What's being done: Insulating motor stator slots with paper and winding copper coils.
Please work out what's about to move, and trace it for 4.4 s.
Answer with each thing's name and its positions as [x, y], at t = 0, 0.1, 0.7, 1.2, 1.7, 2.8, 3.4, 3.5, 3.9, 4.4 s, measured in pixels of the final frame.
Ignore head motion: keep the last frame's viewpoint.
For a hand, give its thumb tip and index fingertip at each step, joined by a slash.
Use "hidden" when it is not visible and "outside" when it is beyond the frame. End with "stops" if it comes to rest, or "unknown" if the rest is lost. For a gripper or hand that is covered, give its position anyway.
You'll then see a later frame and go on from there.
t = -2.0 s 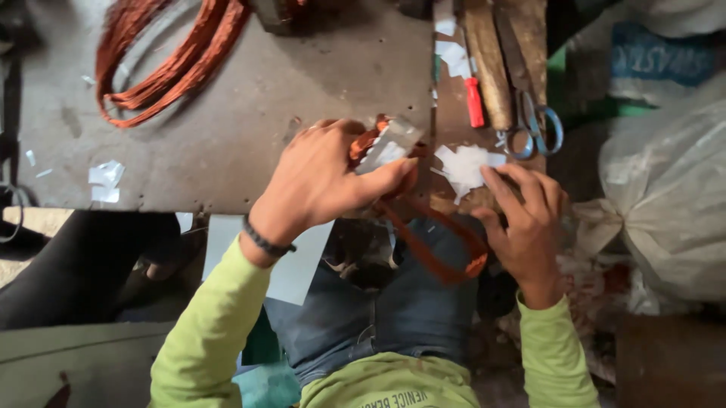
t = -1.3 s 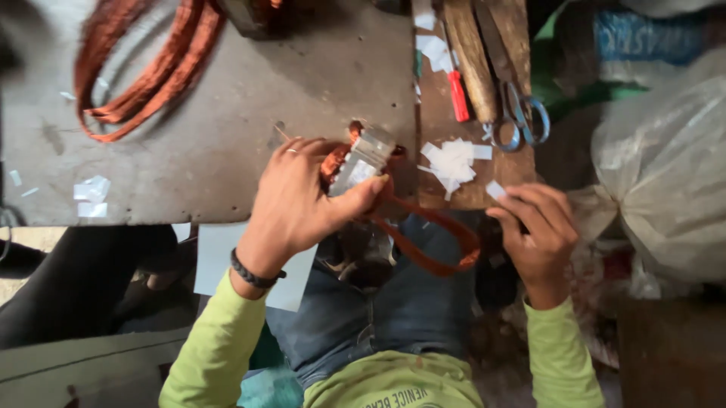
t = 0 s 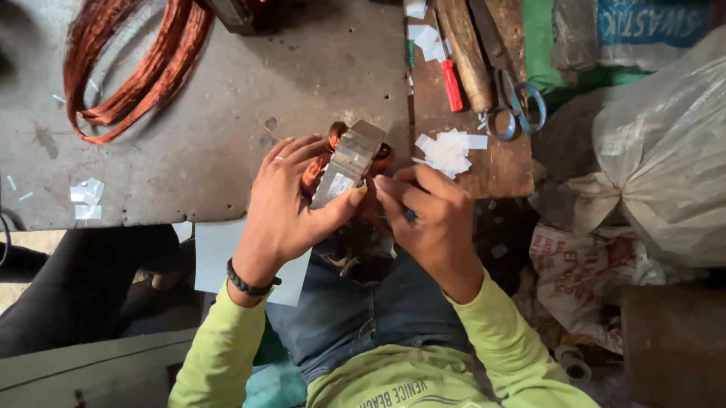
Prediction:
steel motor stator with copper windings: [347, 165] [348, 164] [346, 161] [344, 164] [341, 166] [342, 175] [346, 192] [329, 173] [335, 138] [342, 160]
copper wire coil loop: hidden hidden hidden hidden hidden hidden [395, 239] [389, 236] [404, 217] [418, 221]
left hand: [357, 199]/[328, 148] [357, 199]/[327, 148] [355, 197]/[334, 146] [352, 202]/[338, 147] [349, 211]/[336, 160] [346, 215]/[297, 135] [364, 211]/[316, 129] [337, 169]/[315, 140] [343, 123]/[327, 94] [351, 166]/[328, 132]
right hand: [383, 187]/[383, 175] [382, 186]/[382, 175] [369, 187]/[372, 181] [374, 185]/[375, 178] [369, 188]/[372, 180] [383, 208]/[361, 189] [402, 250]/[399, 204] [426, 274]/[409, 225] [488, 243]/[433, 231] [493, 243]/[483, 265]

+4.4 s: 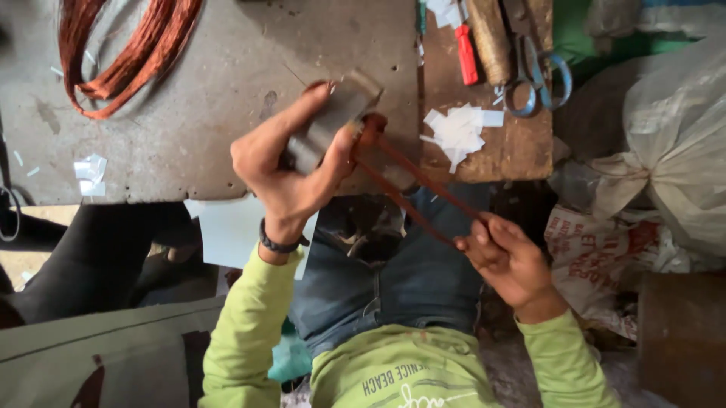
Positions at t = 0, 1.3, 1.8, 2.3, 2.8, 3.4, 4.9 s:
steel motor stator with copper windings: [332, 121] [339, 137] [337, 136] [332, 142] [332, 142] [332, 142] [356, 154]
copper wire coil loop: [420, 195] [459, 166] [457, 163] [439, 180] [423, 150] [410, 161] [396, 162]
left hand: [344, 130]/[319, 94] [349, 119]/[355, 84] [314, 119]/[332, 60] [442, 263]/[450, 245] [405, 179]/[419, 180] [417, 265]/[383, 214] [337, 187]/[350, 183]
right hand: [497, 218]/[486, 240] [561, 179]/[539, 193] [549, 182]/[524, 194] [480, 260]/[479, 247] [408, 164]/[426, 138] [399, 161]/[382, 102] [408, 149]/[390, 116]

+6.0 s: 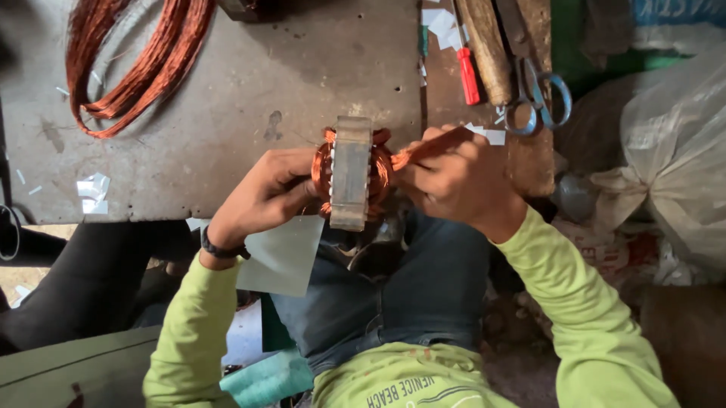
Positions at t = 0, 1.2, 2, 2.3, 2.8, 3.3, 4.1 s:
copper wire coil loop: [431, 147] [431, 168] [428, 178] [432, 173] [432, 170] [427, 177] [427, 179]
small white paper strip: [495, 137] [495, 137] [495, 137] [495, 137] [495, 137] [509, 134] [507, 195]
left hand: [327, 189]/[334, 180] [322, 183]/[331, 160] [318, 188]/[330, 162] [312, 188]/[327, 171] [314, 194]/[318, 187] [315, 180]/[318, 177] [320, 176]/[323, 170]
right hand: [400, 175]/[405, 169] [386, 184]/[396, 181] [389, 191]/[387, 177] [390, 186]/[391, 176] [399, 190]/[407, 186] [492, 174]/[508, 137] [519, 190]/[513, 179]

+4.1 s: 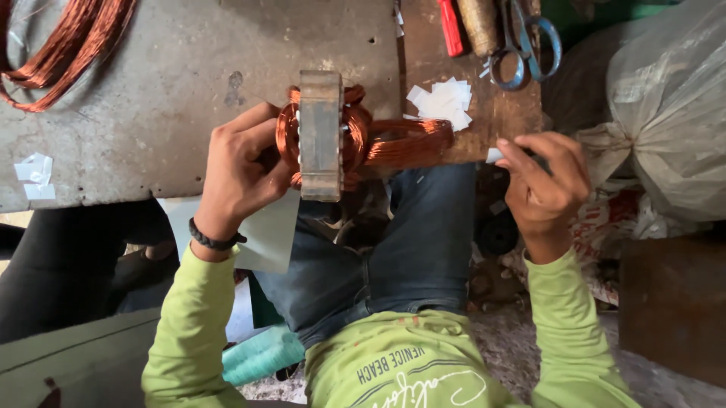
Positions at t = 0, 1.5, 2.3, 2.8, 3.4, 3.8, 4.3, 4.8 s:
copper wire coil loop: [408, 143] [410, 118] [397, 87] [365, 142] [364, 213] [359, 209] [356, 211] [368, 227]
left hand: [291, 146]/[293, 139] [292, 151]/[292, 140] [295, 153]/[313, 141] [286, 146]/[309, 150] [266, 142]/[270, 135] [268, 137]/[267, 126] [273, 136]/[274, 120] [269, 136]/[277, 118]
right hand: [507, 150]/[501, 139] [371, 153]/[383, 147] [328, 165]/[334, 151] [390, 122]/[367, 57] [358, 163]/[373, 163] [367, 176]/[362, 149] [369, 181]/[358, 148] [366, 178]/[371, 168]

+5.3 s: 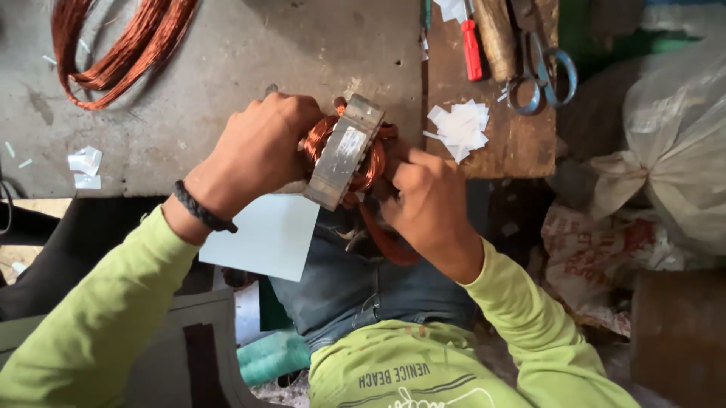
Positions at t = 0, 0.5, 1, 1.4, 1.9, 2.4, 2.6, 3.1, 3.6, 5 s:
copper wire coil loop: [388, 240] [386, 246] [388, 245] [410, 211] [405, 212] [410, 209] [417, 189] [415, 206] [416, 210] [418, 128]
left hand: [311, 153]/[320, 129] [310, 153]/[317, 138] [312, 151]/[313, 136] [325, 144]/[317, 137] [312, 151]/[309, 146] [319, 148]/[309, 132] [321, 146]/[310, 135] [321, 147]/[311, 140] [322, 147]/[313, 136] [321, 142]/[320, 125]
right hand: [386, 192]/[388, 178] [384, 188]/[378, 170] [377, 184]/[374, 167] [384, 159]/[377, 137] [384, 165]/[391, 155] [382, 184]/[406, 172] [409, 143]/[417, 133] [401, 152]/[402, 141] [394, 158]/[393, 138] [429, 98]/[425, 142]

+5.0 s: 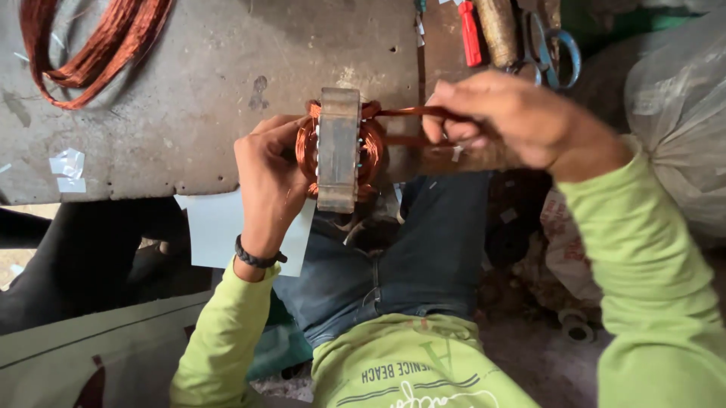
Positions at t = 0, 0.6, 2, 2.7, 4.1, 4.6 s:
copper wire coil loop: [422, 125] [427, 124] [423, 128] [395, 149] hidden hidden
left hand: [318, 138]/[317, 120] [325, 147]/[322, 120] [321, 142]/[319, 121] [314, 141]/[306, 113] [305, 162]/[293, 154] [324, 165]/[325, 139]
right hand: [434, 93]/[429, 138] [391, 158]/[386, 148] [466, 144]/[462, 106] [410, 175]/[403, 170] [378, 153]/[384, 151] [384, 163]/[374, 145]

